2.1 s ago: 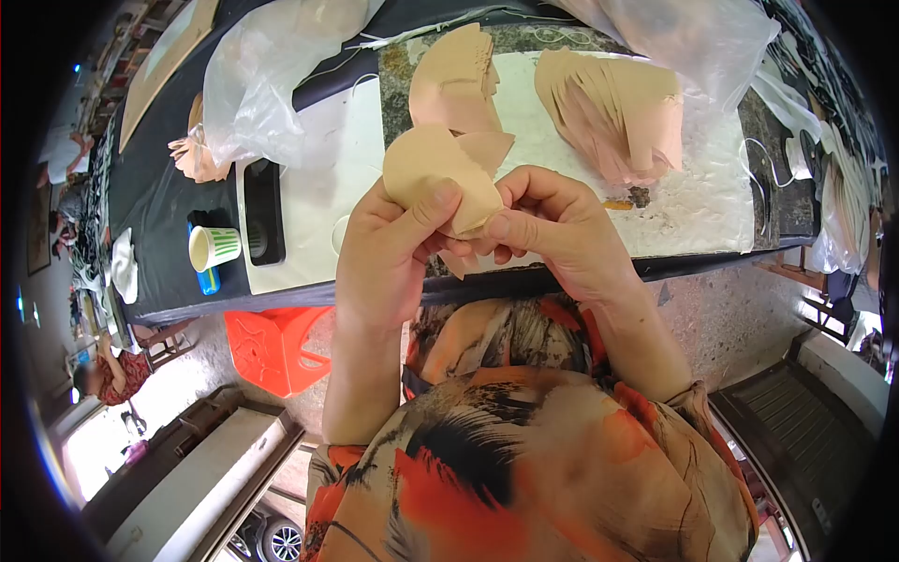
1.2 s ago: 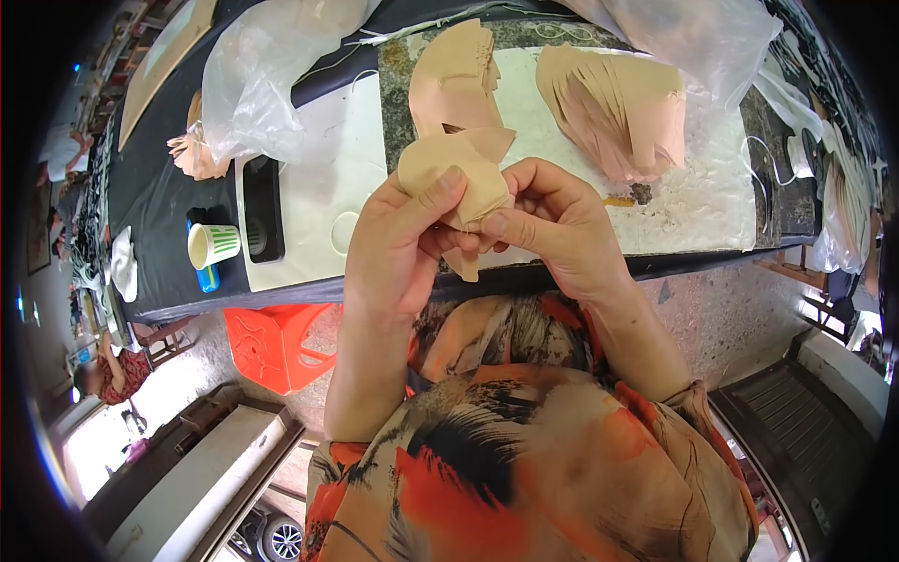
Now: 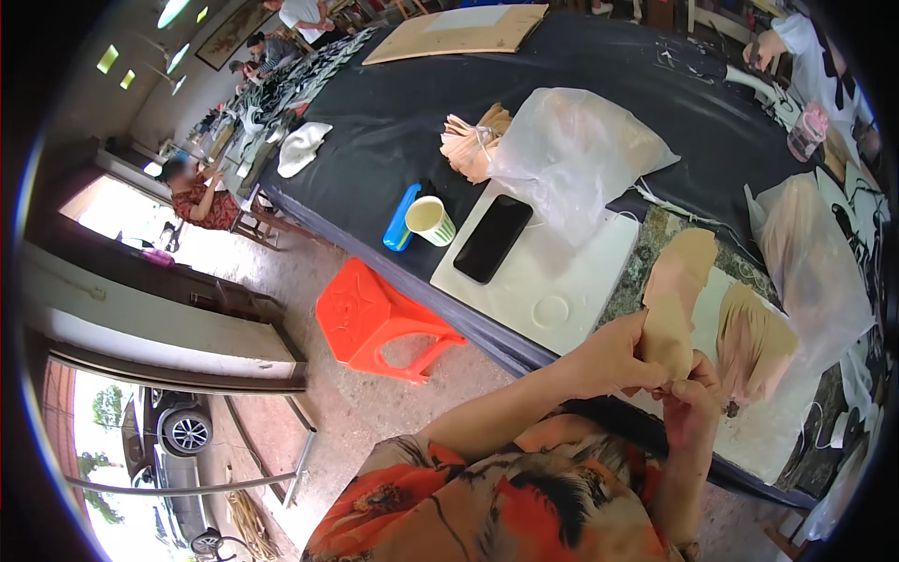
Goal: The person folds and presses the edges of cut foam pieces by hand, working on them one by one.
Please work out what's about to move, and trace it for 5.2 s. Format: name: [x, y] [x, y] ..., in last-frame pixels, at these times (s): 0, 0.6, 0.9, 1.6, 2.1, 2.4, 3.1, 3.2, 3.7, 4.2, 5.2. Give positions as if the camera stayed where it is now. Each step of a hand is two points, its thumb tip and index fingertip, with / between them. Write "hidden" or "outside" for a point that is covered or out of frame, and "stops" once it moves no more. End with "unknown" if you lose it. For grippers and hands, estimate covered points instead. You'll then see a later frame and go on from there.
beige foam piece: [667, 344] [662, 327] [668, 330] [667, 330] [672, 333] [673, 333] [672, 334] [672, 339] [676, 331] [677, 343] [786, 344]
left hand: [665, 374]/[674, 341] [660, 360]/[669, 332] [669, 369]/[679, 336] [666, 366]/[676, 341] [670, 369]/[679, 343] [677, 367]/[683, 342] [678, 362]/[679, 361] [674, 358]/[674, 350] [677, 366]/[679, 354] [673, 373]/[677, 356] [762, 361]/[767, 303]
right hand: [677, 380]/[678, 370] [670, 364]/[674, 360] [681, 368]/[680, 364] [681, 367]/[680, 361] [679, 371]/[678, 367] [685, 370]/[680, 367] [694, 367]/[683, 365] [698, 370]/[688, 365] [692, 372]/[689, 370] [695, 375]/[684, 379] [799, 372]/[795, 370]

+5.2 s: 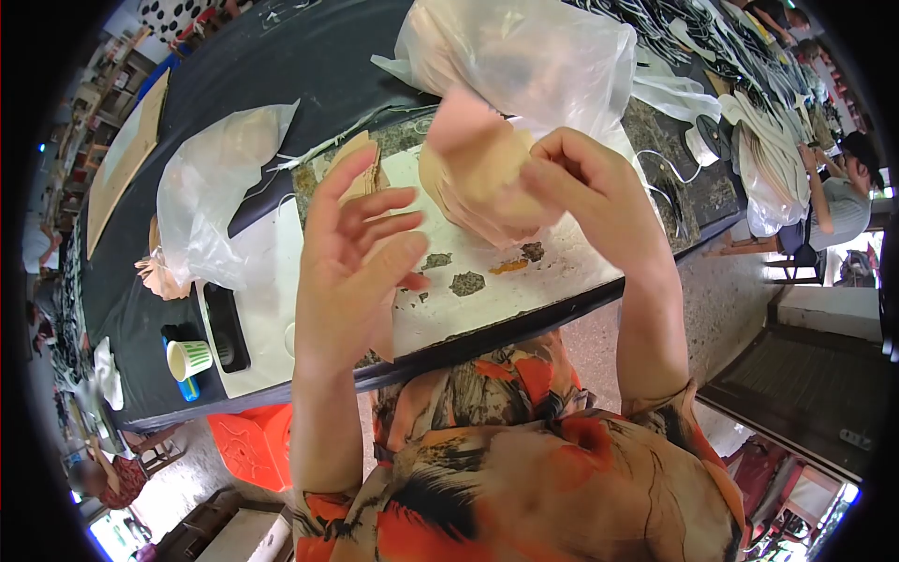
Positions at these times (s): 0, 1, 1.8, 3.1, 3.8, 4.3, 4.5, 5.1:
beige foam piece: [485, 162] [503, 177] stops
beige foam piece: hidden [401, 296] [365, 283] [373, 278] [376, 273] [371, 273] [368, 275] [356, 271]
left hand: [425, 235]/[382, 165] [349, 318]/[367, 291] [352, 309]/[363, 283] [350, 285]/[364, 269] [350, 278]/[366, 264] [362, 293]/[359, 269] [376, 304]/[356, 266] [372, 311]/[340, 259]
right hand: [535, 170]/[534, 171] [394, 302]/[385, 293] [399, 316]/[397, 308] [394, 295]/[391, 287] [396, 294]/[397, 283] [398, 294]/[400, 288] [396, 295]/[397, 294] [392, 300]/[390, 294]

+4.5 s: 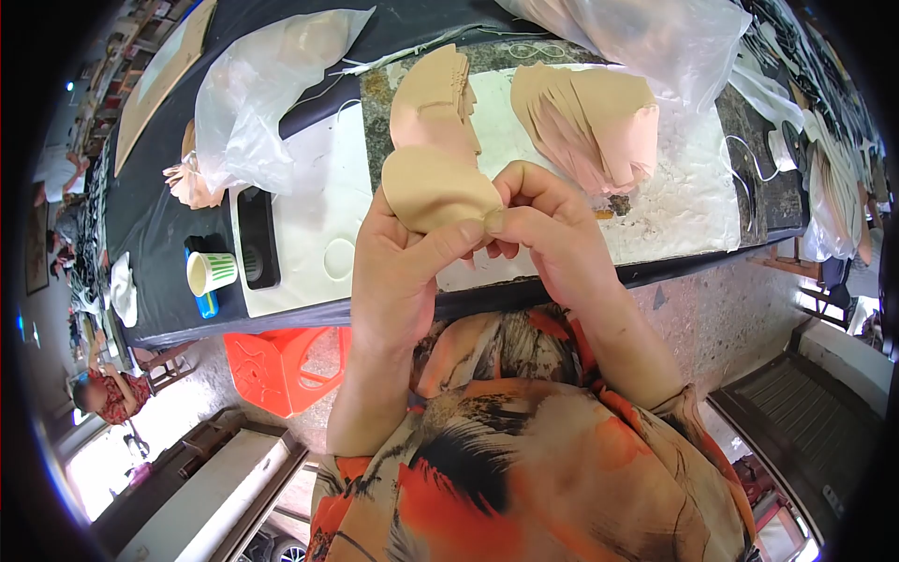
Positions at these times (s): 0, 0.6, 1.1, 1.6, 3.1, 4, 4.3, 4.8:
beige foam piece: [442, 192] [429, 186] [427, 187] [419, 185] [440, 188] [440, 184] [481, 199] [607, 116]
left hand: [471, 221]/[446, 173] [460, 230]/[425, 163] [460, 236]/[423, 170] [475, 229]/[415, 168] [463, 234]/[439, 173] [487, 237]/[426, 159] [525, 266]/[486, 163] [461, 143]/[440, 105]
right hand: [495, 215]/[495, 215] [491, 219]/[484, 213] [490, 230]/[481, 225] [501, 211]/[492, 212] [501, 196]/[487, 219] [505, 219]/[500, 232] [557, 240]/[549, 235] [678, 127]/[686, 99]

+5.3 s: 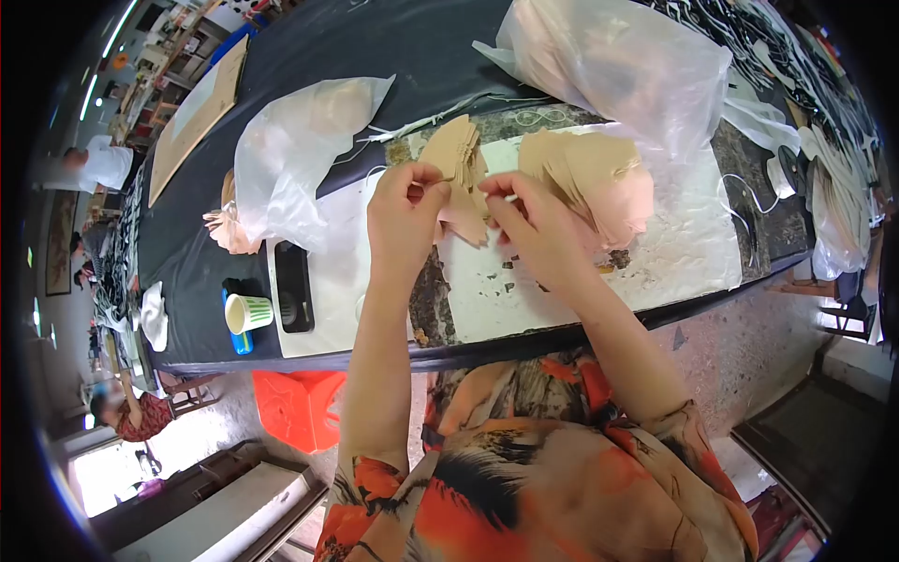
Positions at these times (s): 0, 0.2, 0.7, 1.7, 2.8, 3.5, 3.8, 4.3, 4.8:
beige foam piece: [455, 180] [453, 188] [445, 222] [454, 250] [454, 230] [454, 242] [458, 242] [474, 241] [538, 209]
left hand: [442, 190]/[437, 182] [438, 188]/[436, 182] [385, 229]/[406, 209] [452, 246]/[465, 234] [484, 277]/[471, 229] [473, 277]/[461, 223] [476, 285]/[462, 228] [500, 292]/[473, 220] [568, 265]/[546, 202]
right hand: [499, 205]/[491, 201] [477, 183]/[467, 182] [473, 221]/[462, 216] [495, 275]/[495, 273] [510, 272]/[501, 275] [504, 275]/[501, 275] [512, 264]/[507, 274] [524, 274]/[524, 273] [603, 245]/[600, 239]

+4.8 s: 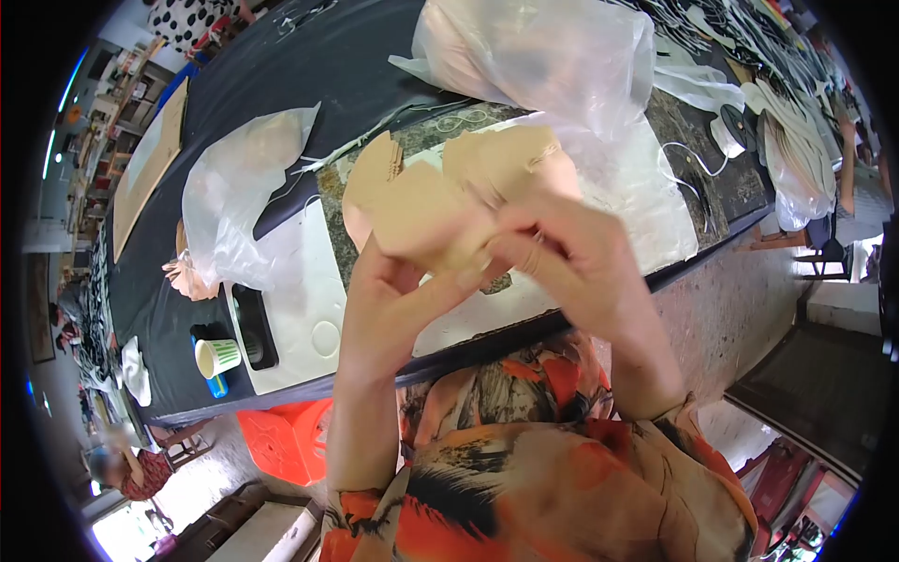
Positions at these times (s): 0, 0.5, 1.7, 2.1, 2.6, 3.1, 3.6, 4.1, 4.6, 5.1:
beige foam piece: [428, 221] [520, 168] [508, 165] stops
beige foam piece: [369, 176] [369, 176] [374, 215] [354, 225] [338, 255] [349, 252] [335, 262] [346, 254] [356, 247] [359, 244]
left hand: [476, 270]/[448, 209] [384, 236]/[372, 209] [358, 225]/[357, 219] [329, 240]/[325, 229] [323, 261]/[336, 244] [327, 259]/[344, 247] [303, 260]/[327, 244] [320, 248]/[345, 233] [333, 234]/[357, 238] [334, 233]/[361, 237]
right hand: [506, 243]/[506, 238] [566, 138]/[574, 134] [401, 219]/[391, 211] [379, 210]/[370, 207] [373, 275]/[380, 267] [378, 283]/[391, 268] [383, 286]/[385, 269] [382, 282]/[386, 269] [390, 269]/[386, 257] [388, 269]/[384, 250]

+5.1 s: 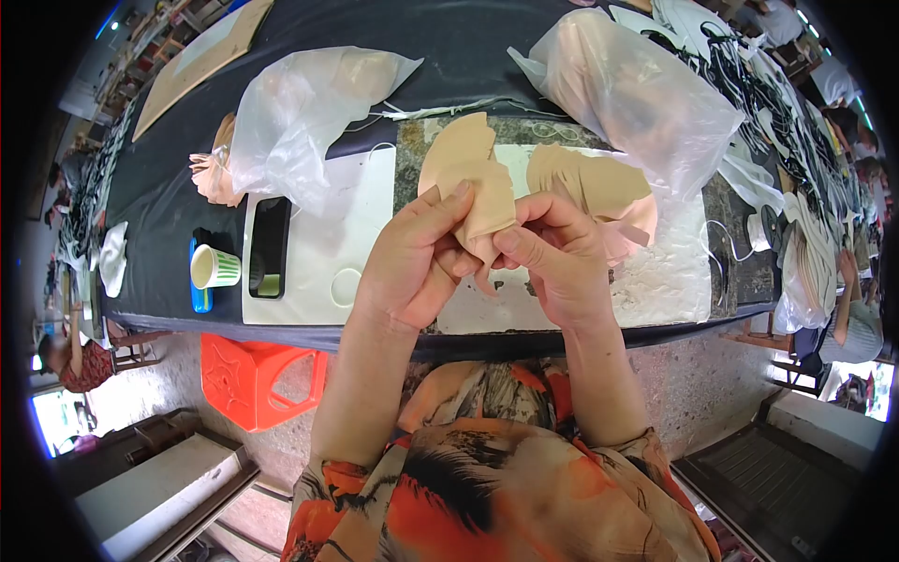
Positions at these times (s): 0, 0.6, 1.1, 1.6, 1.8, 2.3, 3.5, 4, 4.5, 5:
beige foam piece: [480, 201] [462, 197] [466, 214] [457, 205] [457, 206] [463, 205] [461, 218] [509, 254] [582, 193] [610, 191]
left hand: [459, 180]/[483, 195] [497, 229]/[471, 172] [477, 243]/[485, 192] [478, 249]/[478, 186] [476, 250]/[476, 194] [480, 229]/[457, 184] [482, 267]/[461, 194] [536, 312]/[525, 227] [590, 221]/[576, 158] [625, 166]/[648, 169]
right hand: [510, 235]/[507, 216] [506, 229]/[507, 226] [518, 252]/[509, 243] [501, 257]/[506, 246] [501, 261]/[504, 243] [498, 252]/[505, 240] [507, 267]/[506, 268] [553, 299]/[550, 302] [681, 243]/[681, 236] [644, 253]/[651, 241]

